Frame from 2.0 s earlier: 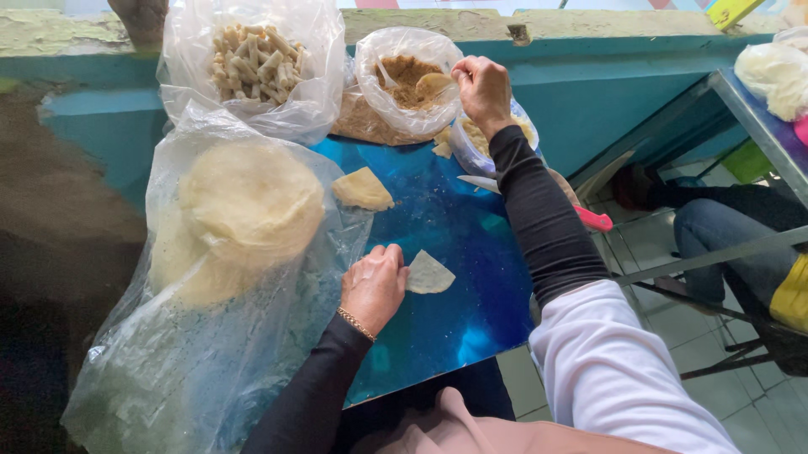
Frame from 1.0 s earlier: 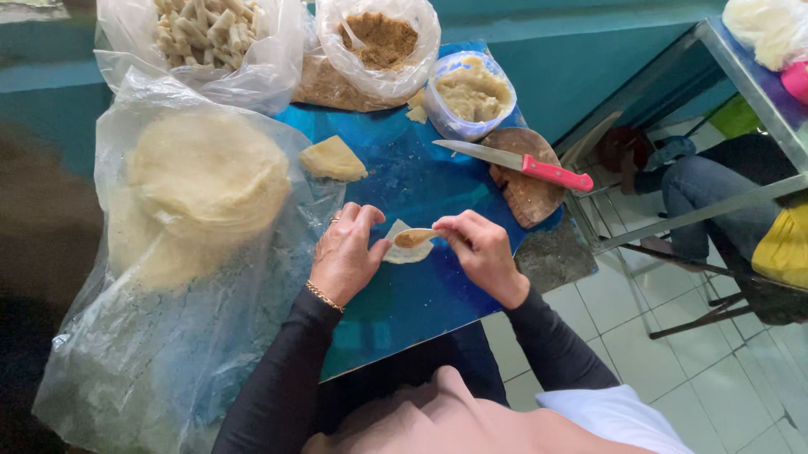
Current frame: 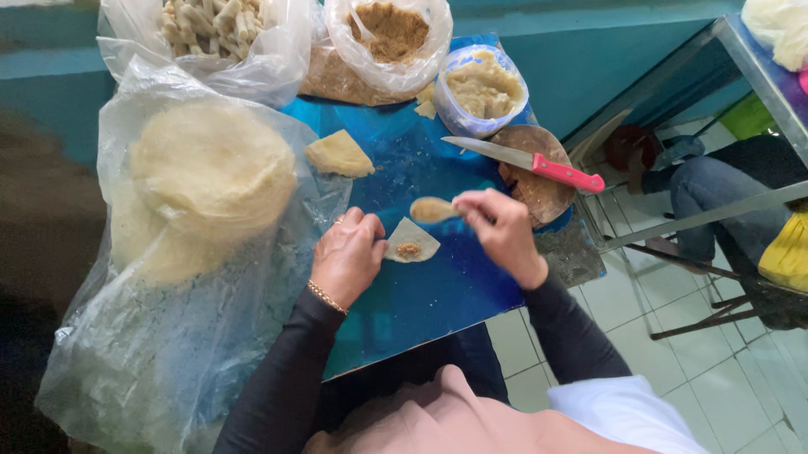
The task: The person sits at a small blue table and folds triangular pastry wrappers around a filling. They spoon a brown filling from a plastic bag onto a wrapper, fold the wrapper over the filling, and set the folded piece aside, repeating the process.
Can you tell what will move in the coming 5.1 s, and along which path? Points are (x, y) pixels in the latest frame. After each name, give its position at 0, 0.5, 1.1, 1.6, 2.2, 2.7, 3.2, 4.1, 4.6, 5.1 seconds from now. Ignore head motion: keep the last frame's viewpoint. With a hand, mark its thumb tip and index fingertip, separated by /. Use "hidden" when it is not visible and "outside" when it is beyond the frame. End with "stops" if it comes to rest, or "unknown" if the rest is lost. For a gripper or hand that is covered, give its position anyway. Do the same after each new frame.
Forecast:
white plastic spoon: (438, 209) (399, 47) stops
triangular pastry wrapper: (410, 243) (410, 243) (411, 243) (407, 239) (406, 235) (403, 231) (403, 227) (400, 225) (399, 203) outside
left hand: (386, 245)/(377, 236) (391, 249)/(383, 248) (402, 250)/(395, 237) (402, 258)/(398, 257) (398, 239)/(388, 235) (397, 242)/(395, 239) (399, 245)/(397, 238) (397, 239)/(395, 223) (371, 207)/(377, 195) (383, 220)/(387, 213)
right hand: (463, 205)/(459, 200) (401, 27)/(412, 21) (426, 250)/(430, 242) (415, 269)/(412, 247) (411, 251)/(409, 243) (408, 238)/(410, 231) (406, 235)/(407, 231) (411, 233)/(409, 224) (406, 219)/(402, 200) outside

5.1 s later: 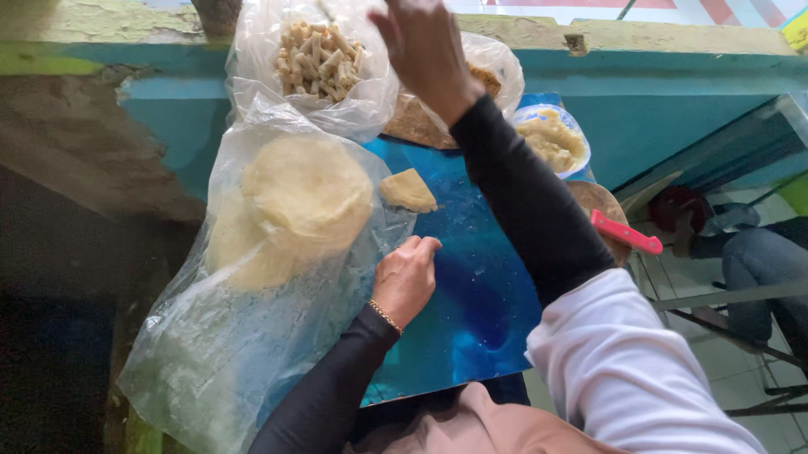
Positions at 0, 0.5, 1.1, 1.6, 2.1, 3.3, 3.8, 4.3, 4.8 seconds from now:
stack of triangular pastry wrappers: (408, 192) (414, 187) (410, 210) (402, 201) stops
thin bunch of triangular pastry wrappers: hidden hidden (435, 186) (437, 266) (440, 265) (447, 244) (440, 232) stops
left hand: (431, 254)/(436, 248) (402, 219)/(402, 207) (395, 216)/(390, 208) (396, 232)/(376, 202) (432, 273)/(423, 245) (433, 242)/(437, 231) (431, 235)/(433, 219) (433, 231)/(429, 220) (435, 234)/(425, 221)
right hand: (375, 29)/(384, 24) (412, 187)/(411, 177) (448, 186)/(440, 184) (439, 289)/(446, 272) (446, 259)/(446, 257) (460, 270)/(466, 252) (455, 238)/(448, 231) (450, 238)/(446, 231) (458, 233)/(452, 231)

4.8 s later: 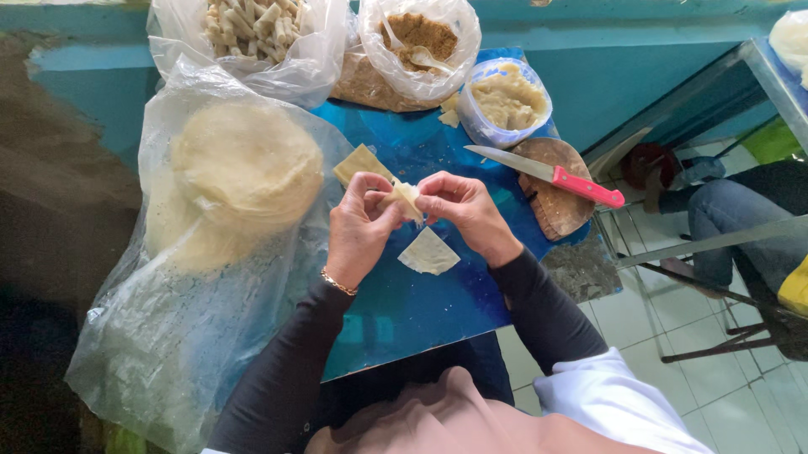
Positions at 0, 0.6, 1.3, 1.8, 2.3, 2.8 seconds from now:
left hand: (399, 202)/(388, 190) (389, 191)/(394, 191) (404, 202)/(406, 201) (401, 202)/(406, 199) (396, 198)/(400, 200) (377, 187)/(381, 190)
right hand: (423, 199)/(417, 198) (421, 196)/(418, 188) (415, 202)/(414, 196) (420, 197)/(414, 192) (423, 191)/(415, 193) (440, 176)/(441, 175)

